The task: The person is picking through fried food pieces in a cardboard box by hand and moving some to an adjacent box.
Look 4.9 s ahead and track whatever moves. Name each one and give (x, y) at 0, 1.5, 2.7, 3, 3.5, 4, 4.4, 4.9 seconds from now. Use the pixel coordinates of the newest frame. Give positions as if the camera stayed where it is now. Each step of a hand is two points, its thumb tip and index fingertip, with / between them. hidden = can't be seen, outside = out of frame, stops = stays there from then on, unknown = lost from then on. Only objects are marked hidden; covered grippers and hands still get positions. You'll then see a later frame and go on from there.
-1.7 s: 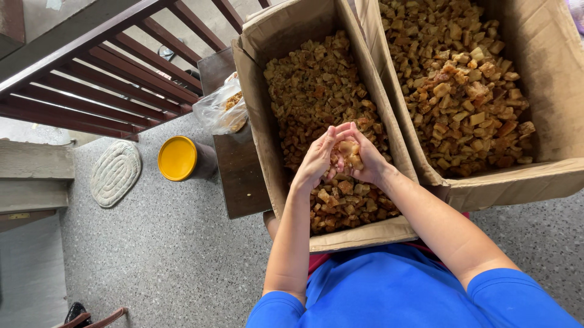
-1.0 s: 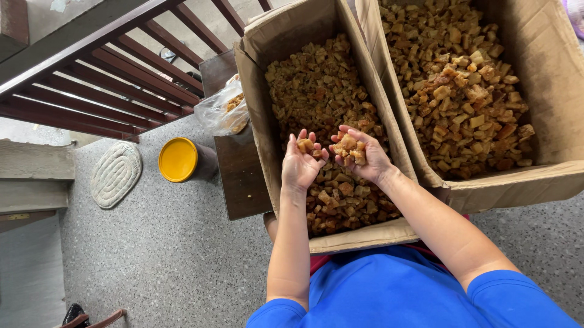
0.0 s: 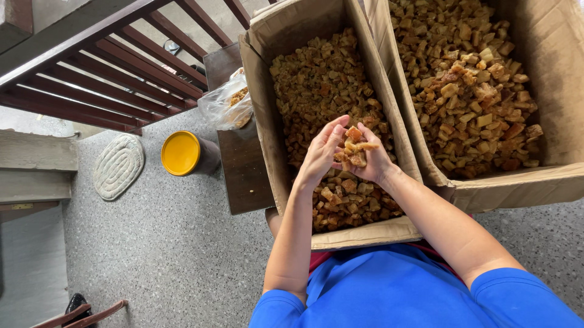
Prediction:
handful of fried food pieces: (353, 149) (399, 116) hidden hidden hidden hidden hidden hidden
handful of fried food pieces: hidden hidden hidden hidden (325, 165) (332, 163) (337, 157) (346, 153)
left hand: (339, 128)/(346, 117) (306, 152)/(299, 144) (340, 189)/(339, 174) (333, 209)/(333, 186) (317, 148)/(332, 142) (321, 139)/(334, 131) (320, 152)/(327, 141) (310, 155)/(309, 137)
right hand: (362, 124)/(338, 131) (412, 91)/(397, 101) (346, 143)/(343, 141) (347, 148)/(344, 145) (350, 134)/(341, 138) (349, 131)/(337, 144) (350, 132)/(332, 145) (349, 137)/(336, 140)

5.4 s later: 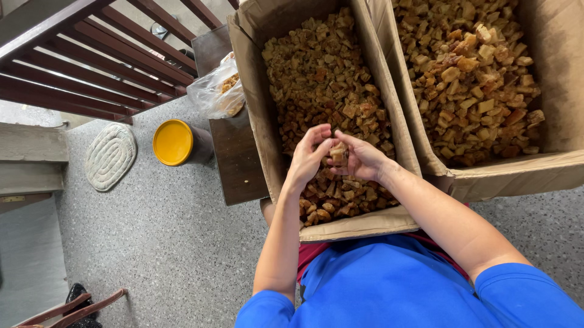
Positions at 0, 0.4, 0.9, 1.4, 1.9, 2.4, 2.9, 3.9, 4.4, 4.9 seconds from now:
handful of fried food pieces: (339, 153) (348, 148) (360, 141) (341, 150) (337, 150) (329, 149) (332, 151) (334, 152) (338, 159) (336, 151)
left hand: (329, 142)/(328, 126) (381, 124)/(381, 97) (326, 145)/(321, 132) (316, 142)/(318, 136) (316, 138)/(322, 141) (313, 135)/(320, 141) (302, 135)/(311, 153) (322, 138)/(327, 126) (296, 130)/(312, 130) (331, 149)/(326, 131)
right hand: (338, 134)/(330, 146) (331, 166)/(335, 176) (350, 121)/(343, 128) (334, 134)/(327, 135) (333, 138)/(329, 140) (327, 147)/(324, 145) (328, 145)/(321, 139) (344, 120)/(323, 142) (333, 141)/(328, 144) (337, 134)/(323, 135)

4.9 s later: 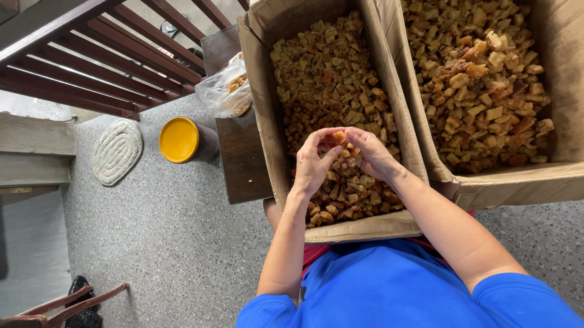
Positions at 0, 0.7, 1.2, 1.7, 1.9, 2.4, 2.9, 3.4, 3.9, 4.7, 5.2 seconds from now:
handful of fried food pieces: (346, 149) (344, 146) (352, 148) (435, 121) (502, 125) hidden hidden hidden hidden hidden hidden
handful of fried food pieces: hidden hidden hidden hidden hidden hidden (329, 155) (341, 149) (343, 151) (376, 131) (366, 137)
left hand: (341, 147)/(336, 129) (305, 132)/(320, 126) (336, 141)/(335, 124) (313, 146)/(311, 137) (334, 146)/(327, 131) (333, 186)/(328, 159) (316, 143)/(328, 137) (338, 148)/(336, 131) (306, 143)/(312, 132) (360, 190)/(358, 168) (312, 149)/(316, 144)
right hand: (348, 132)/(333, 133) (352, 126)/(334, 131) (356, 122)/(339, 130) (450, 103)/(438, 109) (503, 109)/(499, 102) (350, 126)/(346, 123) (358, 123)/(339, 134) (360, 121)/(334, 136) (362, 119)/(332, 133) (390, 110)/(372, 107) (379, 112)/(357, 112)

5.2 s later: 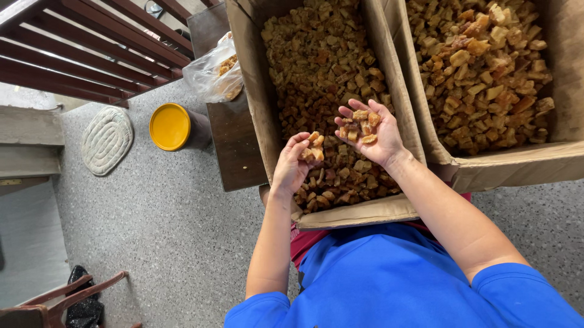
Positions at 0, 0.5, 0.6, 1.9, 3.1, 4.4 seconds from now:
handful of fried food pieces: (360, 127) (350, 137) (351, 137) (344, 137) (350, 137) (350, 133)
left hand: (305, 141)/(309, 135) (321, 132)/(327, 127) (313, 126)/(320, 123) (328, 130)/(329, 131) (329, 121)/(340, 118) (333, 132)/(332, 113)
right hand: (373, 100)/(351, 101) (364, 106)/(335, 117) (364, 105)/(336, 117) (338, 135)/(332, 132) (371, 106)/(341, 116) (356, 114)/(338, 113)

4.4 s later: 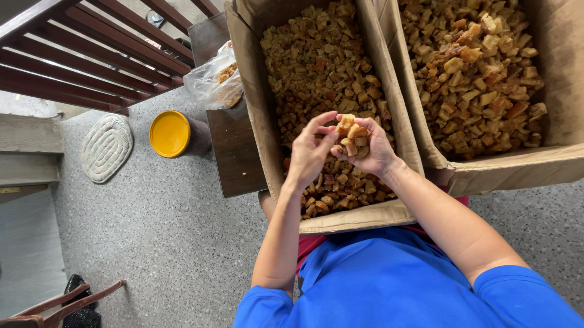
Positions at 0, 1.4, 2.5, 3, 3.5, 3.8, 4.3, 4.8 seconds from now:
handful of fried food pieces: hidden hidden (339, 138) (341, 144) (341, 148) (341, 147) (343, 143) (351, 136)
left hand: (336, 135)/(335, 117) (344, 195)/(333, 163) (305, 143)/(313, 136) (337, 139)/(337, 120) (337, 136)/(343, 124) (328, 129)/(340, 124) (335, 137)/(329, 122) (314, 143)/(321, 134)
right hand: (358, 118)/(340, 116) (360, 114)/(357, 109) (356, 113)/(334, 122) (364, 106)/(332, 122) (355, 112)/(329, 131) (352, 112)/(330, 133) (354, 115)/(328, 125) (358, 114)/(335, 120)

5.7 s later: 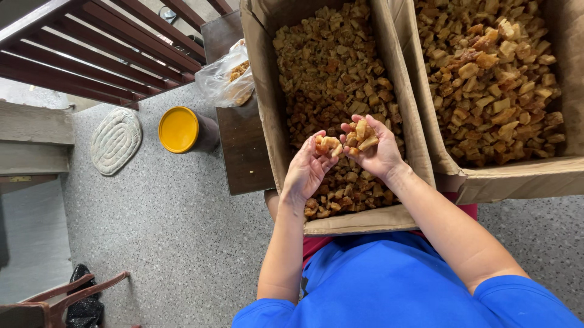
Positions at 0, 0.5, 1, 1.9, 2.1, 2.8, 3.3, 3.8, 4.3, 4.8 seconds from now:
handful of fried food pieces: (360, 137) (356, 144) (356, 143) (355, 148) (353, 151) (342, 153) (351, 150) (525, 110) hidden hidden
left hand: (309, 138)/(324, 131) (341, 136)/(348, 126) (295, 130)/(311, 120) (305, 129)/(326, 123) (319, 136)/(329, 126) (322, 141)/(331, 143) (316, 138)/(322, 128) (329, 118)/(308, 99) (345, 140)/(321, 118) (348, 158)/(339, 143)
right hand: (370, 116)/(355, 118) (370, 117)/(345, 124) (376, 113)/(347, 120) (363, 120)/(346, 127) (355, 127)/(344, 131) (343, 143)/(337, 148) (358, 125)/(344, 131) (521, 85)/(516, 83) (390, 97)/(387, 92) (364, 114)/(361, 110)

